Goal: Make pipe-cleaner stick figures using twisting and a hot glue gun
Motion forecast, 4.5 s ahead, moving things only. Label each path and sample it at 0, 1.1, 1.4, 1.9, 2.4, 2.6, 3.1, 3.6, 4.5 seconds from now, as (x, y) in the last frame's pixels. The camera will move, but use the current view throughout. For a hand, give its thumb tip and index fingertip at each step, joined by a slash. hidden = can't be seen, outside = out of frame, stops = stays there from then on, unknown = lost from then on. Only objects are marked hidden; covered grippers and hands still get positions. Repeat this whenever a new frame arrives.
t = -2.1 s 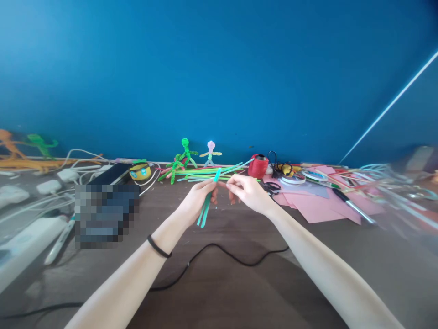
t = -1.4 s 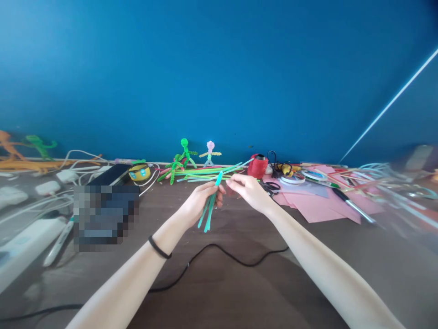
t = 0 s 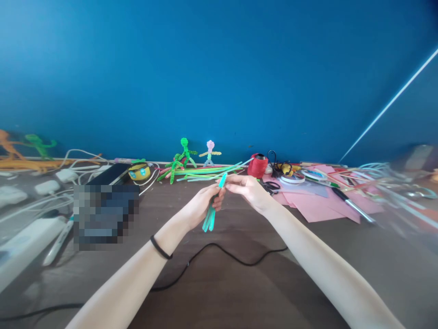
folded teal pipe-cleaner bundle: (214, 203) (215, 203) (217, 207) (220, 209) (220, 209) (220, 209) (208, 211) (204, 209) (202, 210)
left hand: (223, 189)/(220, 197) (223, 189)/(220, 198) (224, 190)/(221, 201) (225, 192)/(233, 202) (224, 194)/(233, 200) (224, 195)/(230, 201) (214, 195)/(215, 198) (210, 194)/(209, 196) (207, 194)/(207, 197)
right hand: (225, 187)/(218, 184) (227, 186)/(220, 185) (225, 187)/(223, 187) (227, 188)/(224, 189) (226, 189)/(223, 191) (226, 190)/(226, 195) (222, 194)/(217, 192) (219, 174)/(215, 174) (207, 172)/(204, 174)

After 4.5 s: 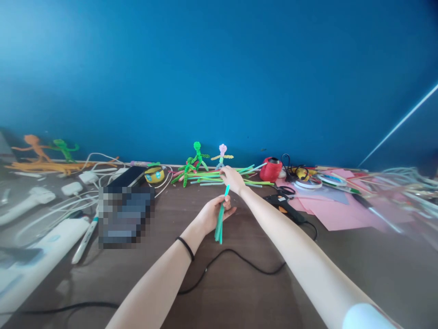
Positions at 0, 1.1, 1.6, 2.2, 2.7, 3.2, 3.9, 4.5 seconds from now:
single teal pipe cleaner: hidden hidden hidden hidden (221, 166) (229, 151) (246, 207) (265, 198)
right hand: (222, 175)/(219, 177) (219, 184)/(217, 184) (220, 181)/(216, 177) (219, 180)/(216, 180) (224, 169)/(222, 168) (233, 152)/(229, 151) (254, 207)/(250, 213) (269, 201)/(265, 204)

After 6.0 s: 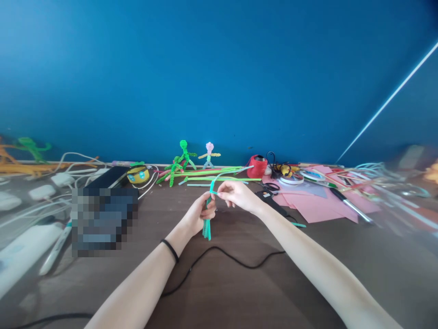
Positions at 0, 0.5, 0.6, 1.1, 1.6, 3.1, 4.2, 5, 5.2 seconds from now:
left hand: (212, 194)/(213, 199) (215, 194)/(215, 202) (216, 194)/(216, 201) (217, 193)/(218, 202) (215, 191)/(218, 202) (216, 191)/(215, 195) (215, 193)/(216, 193) (215, 192)/(219, 188) (216, 192)/(220, 189)

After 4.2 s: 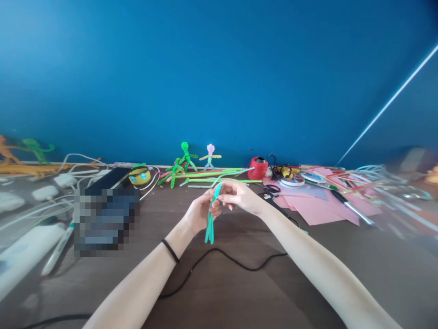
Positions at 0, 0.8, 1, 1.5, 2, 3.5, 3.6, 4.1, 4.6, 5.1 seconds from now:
left hand: (216, 195)/(217, 195) (216, 194)/(220, 190) (217, 194)/(220, 191) (218, 191)/(214, 197) (221, 194)/(216, 198) (223, 197)/(219, 198) (223, 197)/(218, 198) (223, 196)/(217, 193) (221, 192)/(217, 198) (221, 188)/(218, 192)
right hand: (218, 198)/(217, 194) (219, 198)/(214, 195) (219, 198)/(214, 195) (220, 196)/(215, 192) (221, 195)/(215, 190) (222, 198)/(223, 193) (223, 197)/(223, 194) (222, 197)/(224, 196) (220, 200)/(225, 200) (221, 195)/(224, 196)

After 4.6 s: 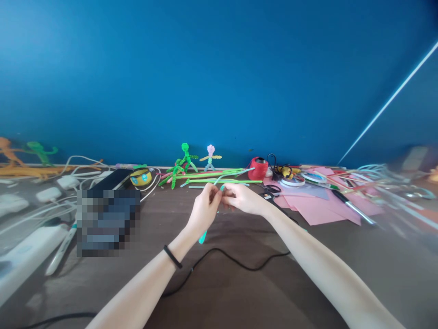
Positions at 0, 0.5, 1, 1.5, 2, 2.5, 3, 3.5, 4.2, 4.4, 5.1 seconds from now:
folded teal pipe-cleaner bundle: (211, 216) (214, 211) (217, 215) (217, 215) (215, 219) (214, 220) (216, 218) (218, 216) stops

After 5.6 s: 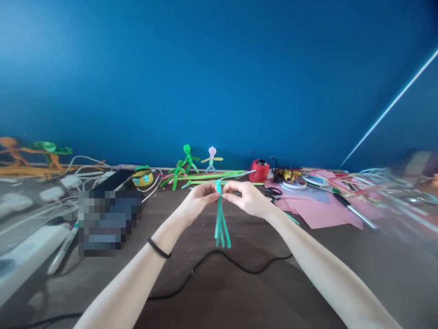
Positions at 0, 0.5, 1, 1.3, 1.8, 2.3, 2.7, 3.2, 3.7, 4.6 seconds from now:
folded teal pipe-cleaner bundle: (220, 214) (221, 219) (213, 220) (215, 216) (222, 217) (227, 212) (227, 208) (224, 202) (224, 184) (216, 180)
single teal pipe cleaner: (266, 201) (265, 193) (266, 189) (266, 191) (267, 193) (268, 206) (267, 206) (265, 199) (264, 192) (269, 202)

